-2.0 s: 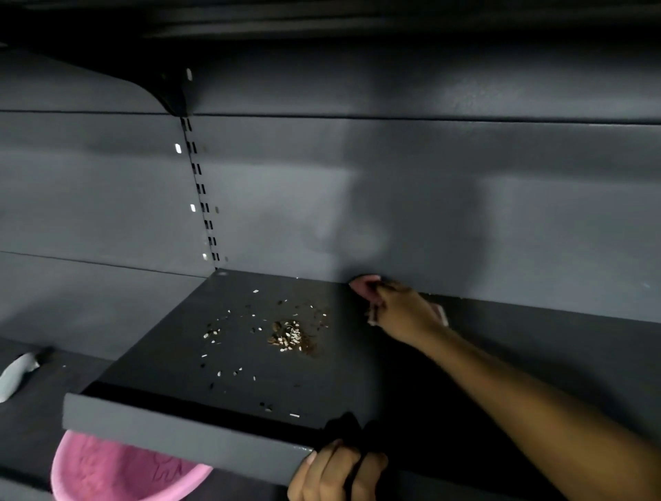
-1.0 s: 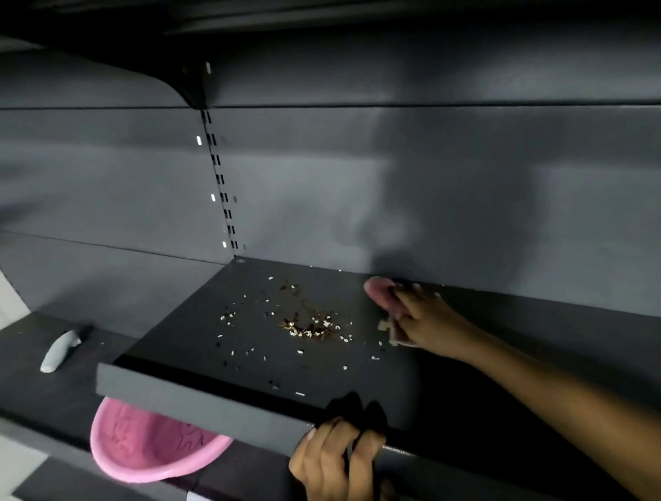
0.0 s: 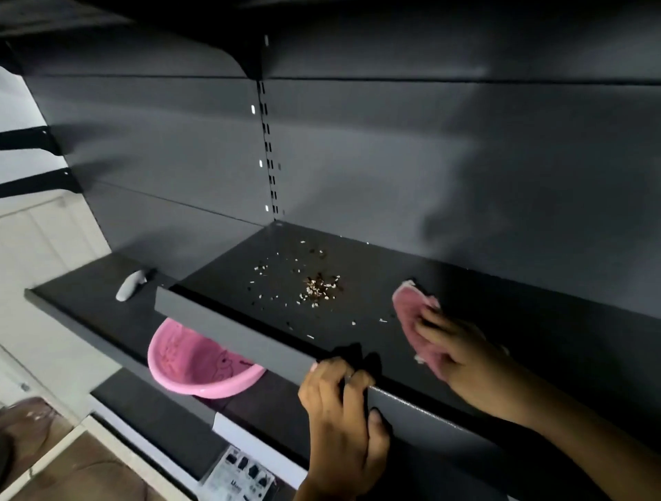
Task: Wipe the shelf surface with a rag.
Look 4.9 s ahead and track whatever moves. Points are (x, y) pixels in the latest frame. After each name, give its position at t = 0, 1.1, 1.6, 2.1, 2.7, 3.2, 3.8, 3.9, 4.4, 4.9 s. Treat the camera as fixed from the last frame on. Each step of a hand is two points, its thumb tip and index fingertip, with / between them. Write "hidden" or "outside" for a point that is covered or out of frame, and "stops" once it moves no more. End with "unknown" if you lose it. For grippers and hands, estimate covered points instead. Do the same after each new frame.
pink rag: (417, 322) (237, 279) (216, 291) (338, 252) (291, 256) (426, 298) (295, 234) (297, 227) (339, 250) (325, 249)
pile of crumbs and debris: (318, 288) (318, 288) (318, 288) (318, 288) (290, 257) (276, 252) stops
left hand: (374, 397)/(371, 371) (211, 313)/(217, 306) (207, 309)/(223, 301) (211, 313)/(226, 303) (215, 317)/(227, 307) (211, 314)/(223, 300) (213, 316)/(226, 300) (212, 315)/(227, 298) (212, 318)/(227, 302) (236, 265)/(249, 265)
right hand: (425, 350)/(397, 314) (259, 296)/(235, 286) (239, 308)/(209, 295) (342, 248)/(320, 232) (289, 297)/(295, 264) (426, 281)/(416, 277) (298, 245)/(303, 236) (300, 232)/(302, 224) (345, 244)/(331, 236) (334, 239)/(316, 231)

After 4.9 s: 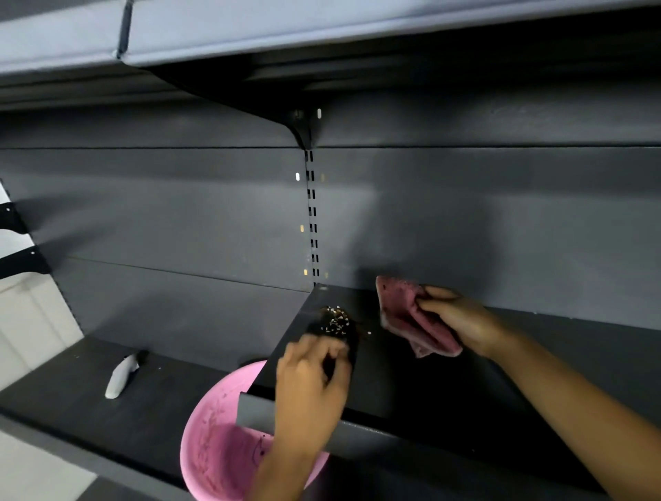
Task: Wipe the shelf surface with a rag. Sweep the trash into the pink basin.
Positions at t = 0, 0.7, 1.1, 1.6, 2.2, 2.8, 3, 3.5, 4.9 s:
pink rag: (412, 316) (410, 304) (325, 287) (525, 305) (375, 313) (352, 292) (333, 307) (300, 310) (269, 310)
pink plastic basin: (243, 438) (243, 438) (243, 438) (243, 438) (243, 438) (249, 436) (252, 436) (248, 435) (199, 365)
pile of crumbs and debris: (336, 321) (336, 321) (336, 321) (336, 321) (336, 321) (336, 321) (336, 321) hidden (264, 348)
left hand: (339, 353)/(349, 350) (291, 351)/(291, 339) (288, 347)/(287, 345) (298, 355)/(297, 344) (274, 367)/(285, 360) (186, 454)/(183, 429) (199, 475)/(188, 446) (194, 480)/(197, 478) (144, 394)/(146, 384)
right hand: (416, 303)/(401, 299) (413, 316)/(403, 305) (330, 283)/(329, 288) (540, 293)/(540, 285) (383, 313)/(373, 297) (359, 296)/(346, 273) (339, 308)/(329, 288) (312, 315)/(299, 298) (271, 319)/(272, 305)

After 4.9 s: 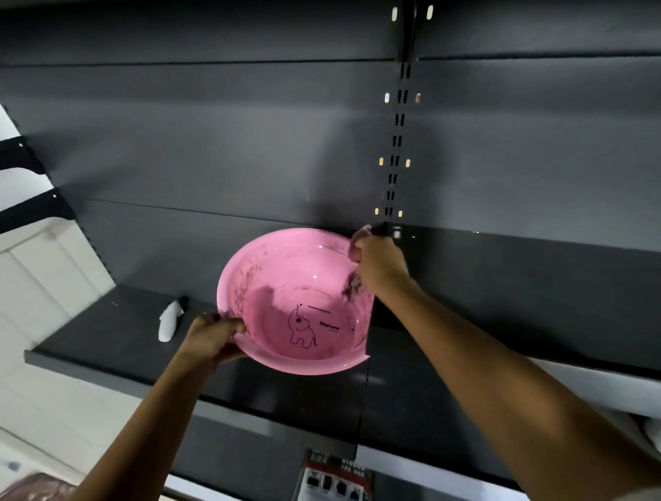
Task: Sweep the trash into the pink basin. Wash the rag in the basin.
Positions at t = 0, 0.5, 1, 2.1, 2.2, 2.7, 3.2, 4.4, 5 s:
pink rag: (358, 248) (472, 232) (350, 258) (344, 254) (344, 254) (450, 273) (309, 279) (328, 325) (316, 286)
pink plastic basin: (296, 303) (299, 305) (300, 306) (305, 310) (305, 311) (311, 316) (314, 323) (316, 361) (295, 355)
pile of crumbs and debris: (351, 286) (341, 324) (342, 326) (349, 330) (350, 332) (354, 334) (355, 337) (346, 375) (323, 366)
left hand: (243, 330)/(247, 321) (245, 335)/(245, 323) (245, 335)/(247, 326) (254, 341)/(256, 334) (254, 342)/(256, 334) (263, 350)/(264, 343) (267, 358)/(268, 352) (286, 350)/(267, 345) (286, 281)/(295, 275)
right hand: (363, 256)/(359, 243) (476, 233)/(471, 225) (355, 260)/(342, 248) (362, 262)/(342, 248) (363, 258)/(343, 242) (457, 310)/(454, 283) (318, 275)/(302, 259) (314, 296)/(330, 295) (333, 273)/(343, 275)

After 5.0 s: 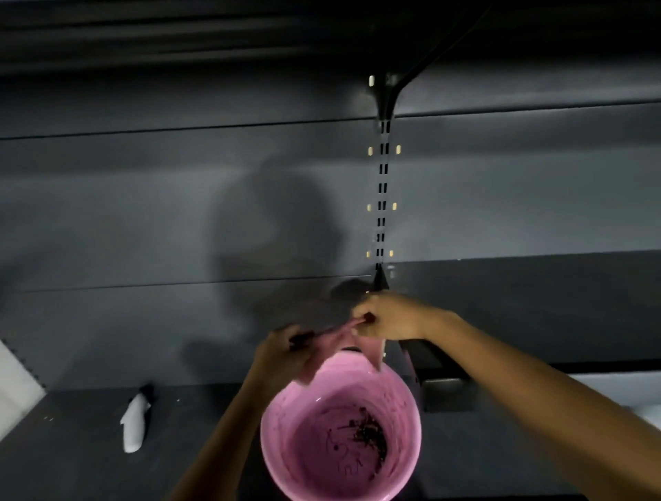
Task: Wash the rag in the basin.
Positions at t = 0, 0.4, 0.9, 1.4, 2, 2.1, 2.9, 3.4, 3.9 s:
pink rag: (339, 345) (326, 342) (314, 333) (349, 348) (301, 359) (299, 351) (312, 337) (306, 353) (315, 335)
left hand: (304, 346)/(312, 337) (279, 337)/(281, 337) (276, 327)/(257, 309) (351, 359)/(343, 336) (296, 315)/(310, 317) (295, 316)/(305, 317) (266, 336)/(258, 345) (286, 319)/(293, 320) (305, 348)/(305, 325)
right hand: (355, 327)/(364, 327) (361, 318)/(363, 314) (341, 293)/(338, 290) (343, 302)/(343, 301) (311, 358)/(302, 323) (298, 365)/(294, 354) (335, 306)/(346, 315) (301, 336)/(288, 329) (321, 292)/(314, 300)

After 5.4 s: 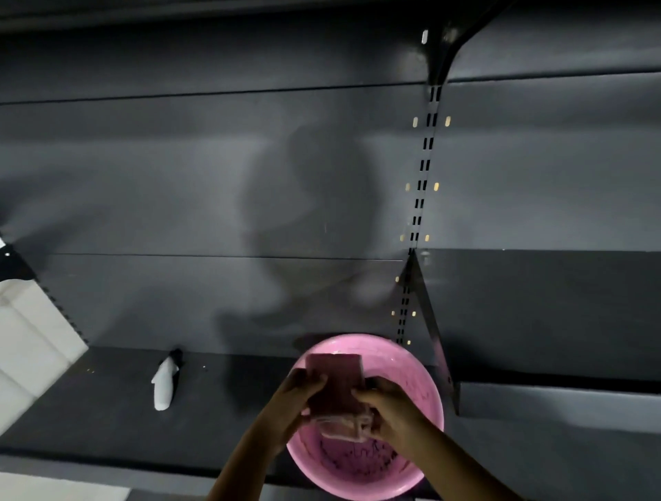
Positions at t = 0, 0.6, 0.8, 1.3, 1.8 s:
pink rag: (337, 394) (346, 419) (348, 422) (338, 421) (344, 412)
left hand: (328, 387)/(328, 379) (334, 426)/(331, 400) (336, 415)/(336, 403) (340, 460)/(346, 441) (351, 427)/(353, 409)
right hand: (351, 395)/(349, 389) (368, 430)/(364, 410) (358, 428)/(360, 412) (355, 437)/(355, 444) (347, 415)/(342, 404)

